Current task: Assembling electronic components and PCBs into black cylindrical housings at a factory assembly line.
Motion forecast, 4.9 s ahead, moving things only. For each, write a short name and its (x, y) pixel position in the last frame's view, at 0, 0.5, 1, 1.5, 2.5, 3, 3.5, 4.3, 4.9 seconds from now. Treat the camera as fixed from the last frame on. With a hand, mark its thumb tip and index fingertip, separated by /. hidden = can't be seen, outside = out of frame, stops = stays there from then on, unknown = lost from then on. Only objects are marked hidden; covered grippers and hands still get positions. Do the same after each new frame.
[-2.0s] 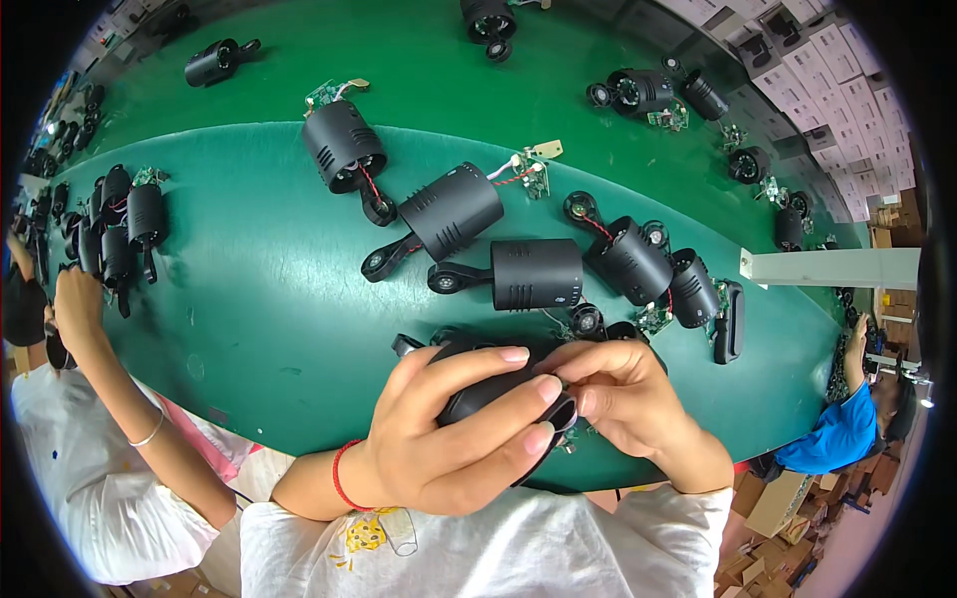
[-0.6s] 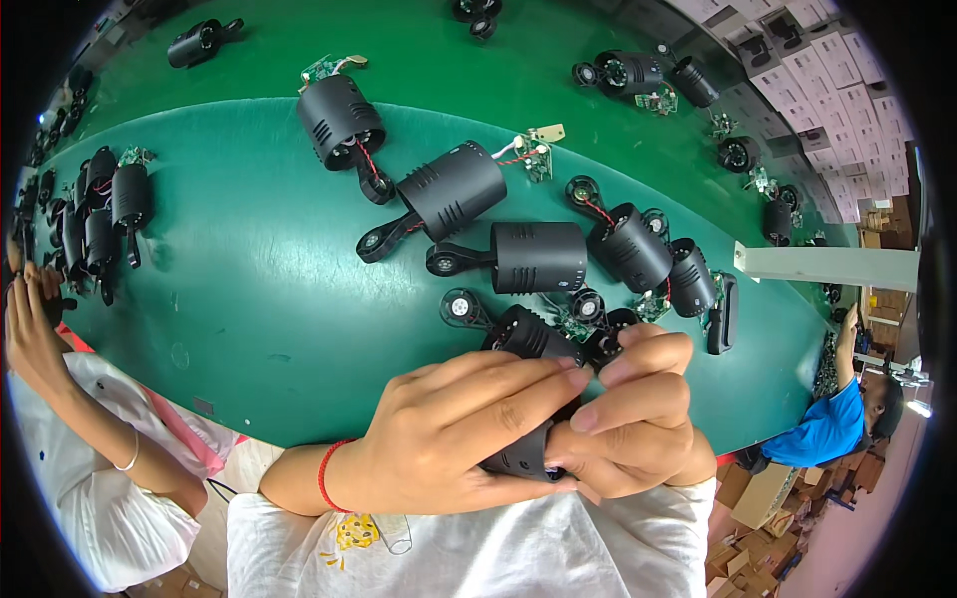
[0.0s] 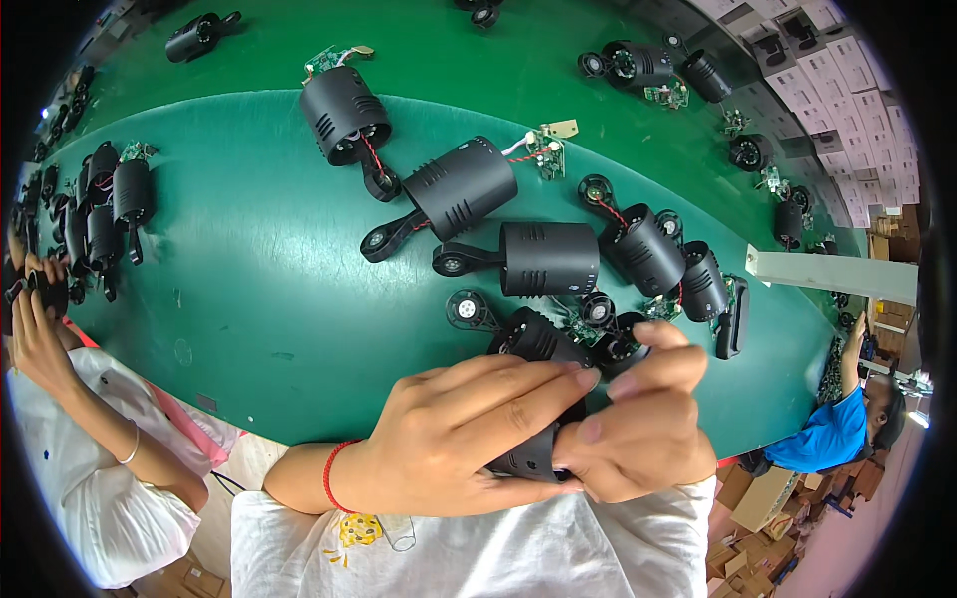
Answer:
black cylindrical housing with wired circuit board: (531, 434) (528, 433) (528, 436) (529, 427) (543, 437) (549, 454) (532, 449) (542, 458) (528, 428)
left hand: (563, 466)/(577, 377) (563, 466)/(569, 375) (563, 480)/(573, 376) (566, 464)/(569, 359) (497, 449)/(560, 392) (501, 460)/(569, 403) (505, 446)/(545, 395) (519, 465)/(566, 409) (507, 447)/(533, 387)
right hand: (554, 443)/(562, 446) (550, 450)/(557, 445) (554, 441)/(555, 446) (559, 433)/(558, 438) (545, 507)/(511, 369) (555, 495)/(516, 387) (576, 506)/(617, 398) (543, 509)/(567, 396) (561, 517)/(578, 465)

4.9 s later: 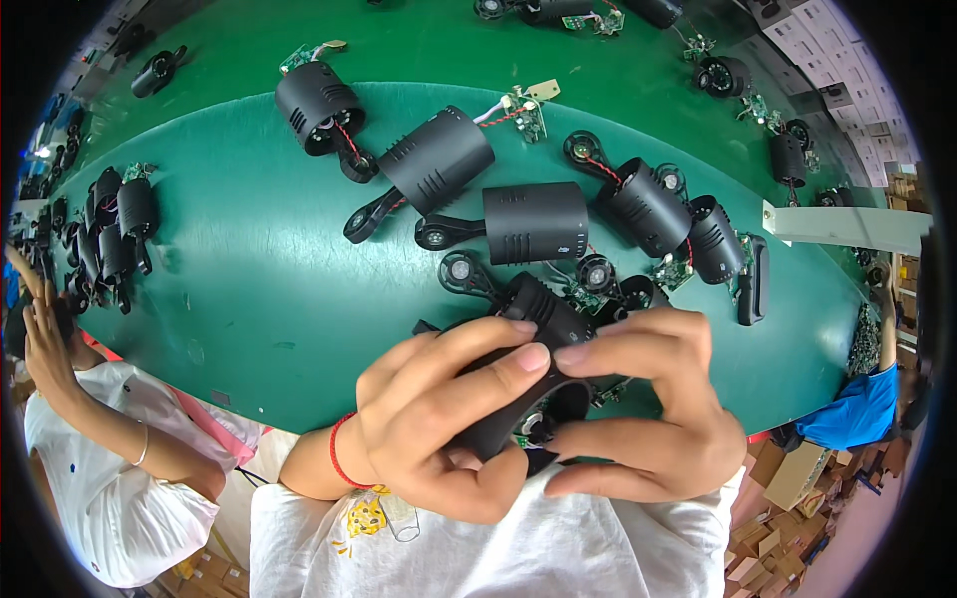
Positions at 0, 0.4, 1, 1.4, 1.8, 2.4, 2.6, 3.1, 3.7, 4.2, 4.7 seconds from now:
black cylindrical housing with wired circuit board: (516, 404) (523, 395) (519, 396) (531, 422) (531, 421) (542, 442) (545, 438) (538, 442) (540, 431) (596, 51) (552, 23)
black cylindrical housing with wired circuit board: (653, 9) (653, 9) (653, 9) (653, 9) (653, 9) (653, 9) (653, 9) (653, 9) (653, 9) (653, 9) outside
left hand: (494, 425)/(508, 358) (520, 423)/(534, 397) (523, 425)/(534, 432) (531, 422)/(556, 374) (524, 410)/(530, 411) (571, 453)/(535, 438) (569, 461)/(539, 432) (565, 472)/(559, 461) (577, 454)/(550, 406) (632, 102)/(624, 16) outside
right hand: (560, 501)/(575, 445) (564, 456)/(579, 432) (577, 447)/(587, 427) (571, 498)/(584, 453) (568, 478)/(575, 455) (559, 460)/(594, 421) (568, 466)/(574, 394) (556, 484)/(545, 334) (582, 440)/(581, 426) (721, 354)/(740, 320) (737, 363)/(745, 355)

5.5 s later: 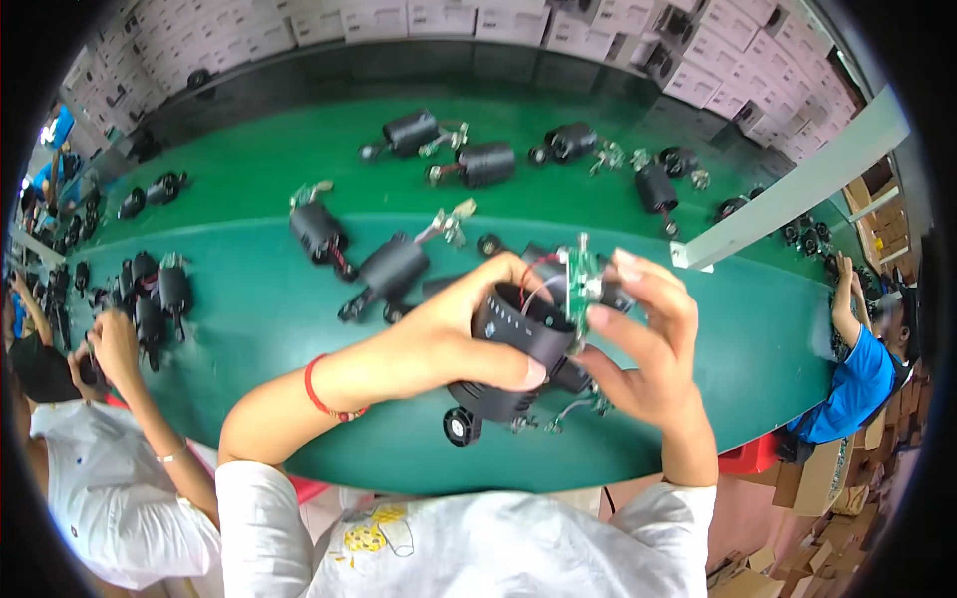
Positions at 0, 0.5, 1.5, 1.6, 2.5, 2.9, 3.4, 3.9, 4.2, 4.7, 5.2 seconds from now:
black cylindrical housing with wired circuit board: (516, 341) (466, 429) (426, 401) (427, 407) (425, 403) (435, 398) (434, 402) (426, 382) (425, 384) (441, 397) (442, 399)
left hand: (539, 373)/(546, 303) (511, 432)/(516, 389) (476, 463)/(503, 383) (485, 465)/(506, 388) (495, 463)/(450, 363) (492, 467)/(456, 366) (483, 443)/(446, 364) (480, 416)/(480, 392) (484, 432)/(478, 398) (507, 441)/(460, 352) (509, 449)/(462, 351)
right hand: (569, 347)/(585, 320) (541, 372)/(524, 354) (510, 454)/(511, 435) (504, 449)/(504, 436) (530, 433)/(512, 388) (566, 404)/(558, 364) (547, 377)/(572, 375) (494, 383)/(487, 415) (498, 452)/(484, 401) (544, 415)/(544, 372) (500, 430)/(482, 391)

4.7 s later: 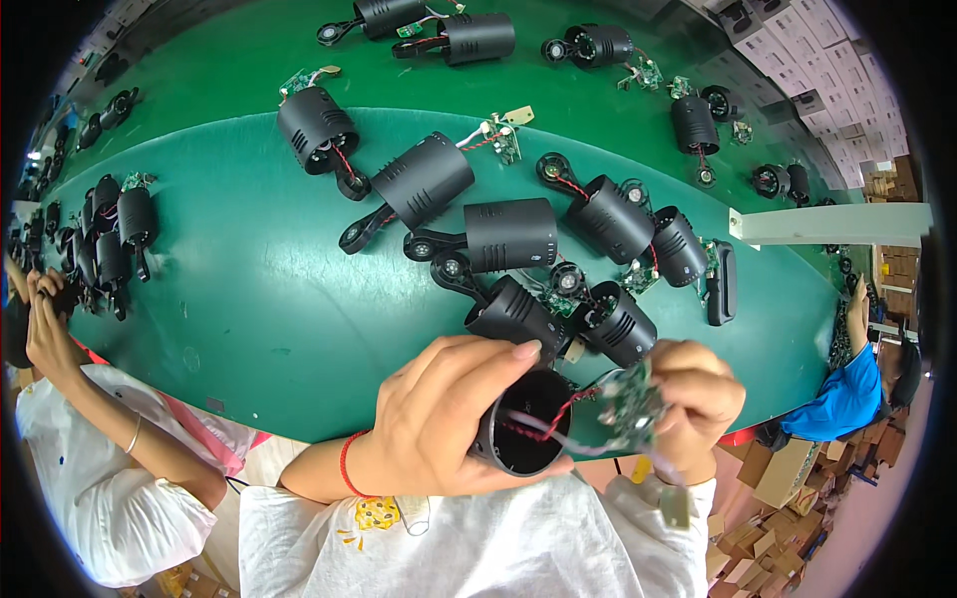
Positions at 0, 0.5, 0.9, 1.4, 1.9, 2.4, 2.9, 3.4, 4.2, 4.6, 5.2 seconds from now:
black cylindrical housing with wired circuit board: (516, 419) (515, 419) (518, 438) (517, 460) (515, 447) (517, 456) (514, 459) (516, 470) (519, 437) (521, 441) (527, 446)
left hand: (565, 445)/(536, 343) (563, 449)/(539, 342) (550, 442)/(547, 360) (562, 481)/(560, 385) (560, 462)/(567, 405) (523, 446)/(539, 421) (516, 471)/(542, 395) (522, 474)/(561, 410) (571, 476)/(539, 391) (570, 475)/(545, 396) (561, 465)/(555, 396)
right hand: (628, 435)/(639, 382) (557, 429)/(554, 393) (576, 442)/(555, 413) (565, 470)/(531, 453) (557, 457)/(533, 445) (572, 499)/(559, 493) (597, 486)/(578, 484) (537, 507)/(570, 454) (568, 441)/(580, 419) (570, 461)/(533, 439) (566, 461)/(539, 456)

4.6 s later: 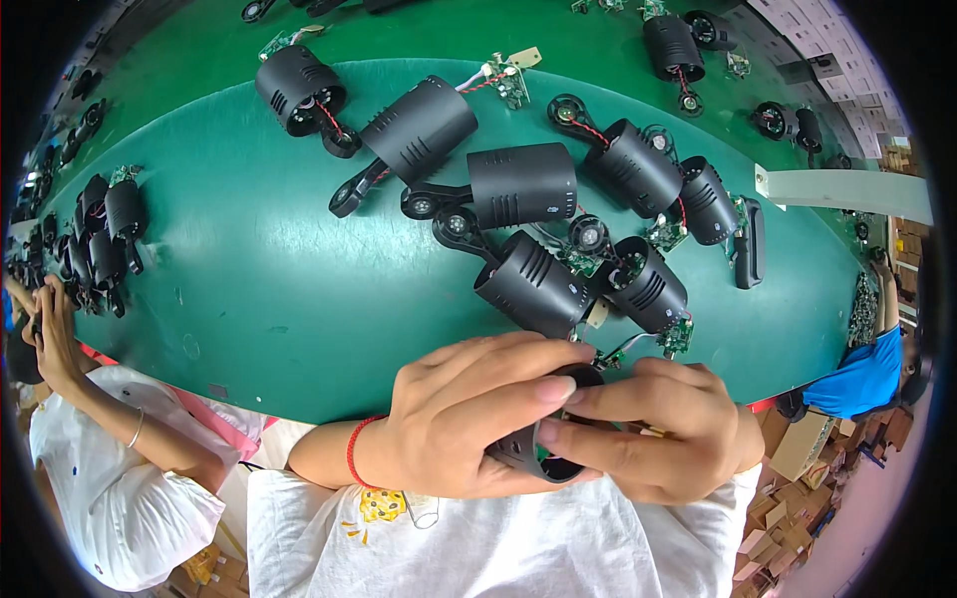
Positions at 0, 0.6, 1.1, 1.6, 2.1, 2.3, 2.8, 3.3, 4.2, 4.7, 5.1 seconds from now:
black cylindrical housing with wired circuit board: (541, 425) (545, 428) (541, 426) (512, 429) (518, 424) (519, 423) (543, 411) (536, 425) (542, 440) (541, 441) (520, 398)
left hand: (596, 460)/(570, 377) (585, 446)/(581, 374) (584, 437)/(558, 359) (574, 447)/(481, 404) (565, 437)/(453, 449) (561, 427)/(457, 459) (571, 437)/(564, 361) (588, 432)/(569, 365) (503, 454)/(542, 381) (498, 443)/(533, 381) (498, 439)/(527, 393)
right hand: (595, 443)/(555, 423) (590, 442)/(561, 439) (583, 415)/(561, 417) (594, 435)/(628, 391) (589, 444)/(602, 396) (586, 425)/(579, 389) (586, 427)/(588, 411) (561, 439)/(547, 421) (540, 496)/(502, 352) (569, 490)/(587, 337) (562, 479)/(555, 443)

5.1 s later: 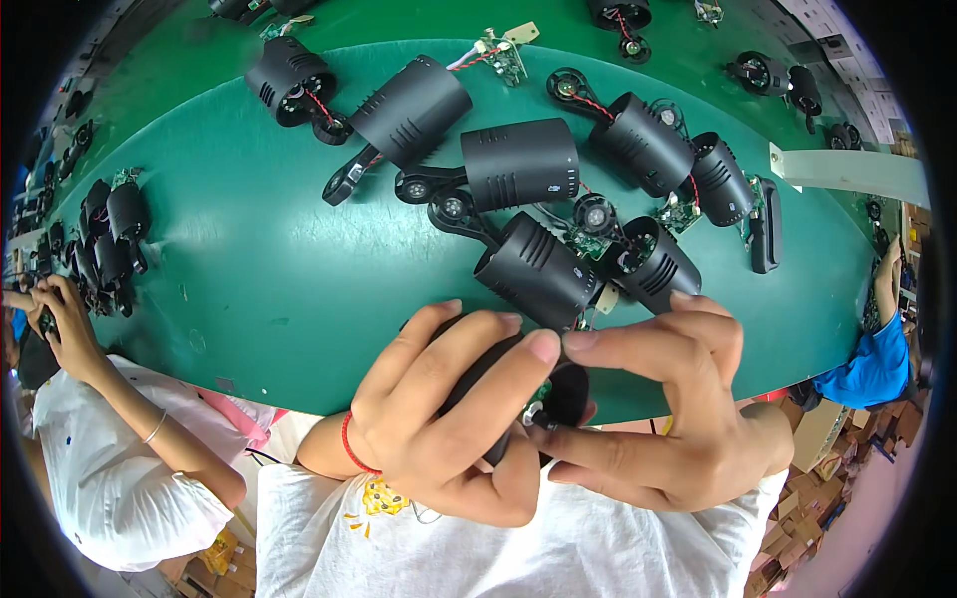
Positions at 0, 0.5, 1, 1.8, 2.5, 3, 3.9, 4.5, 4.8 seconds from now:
black cylindrical housing with wired circuit board: (516, 392) (515, 392) (519, 415) (509, 396) outside stops
black cylindrical housing with wired circuit board: (618, 10) (618, 10) (618, 10) (618, 10) outside (623, 19) (585, 449) (607, 290) (634, 335)
left hand: (495, 433)/(522, 387) (543, 427)/(513, 446) (511, 432)/(534, 420) (553, 447)/(548, 295) outside (575, 30)/outside (513, 521)/(644, 409) (630, 340)/(667, 307) (610, 351)/(649, 319)
right hand: (564, 475)/(556, 438) (552, 489)/(578, 448) (556, 450)/(604, 409) (636, 421)/(661, 305) (721, 330)/(737, 300) (716, 318)/(753, 263) (672, 389)/(677, 326) (690, 319)/(637, 405) (667, 421)/(665, 426)

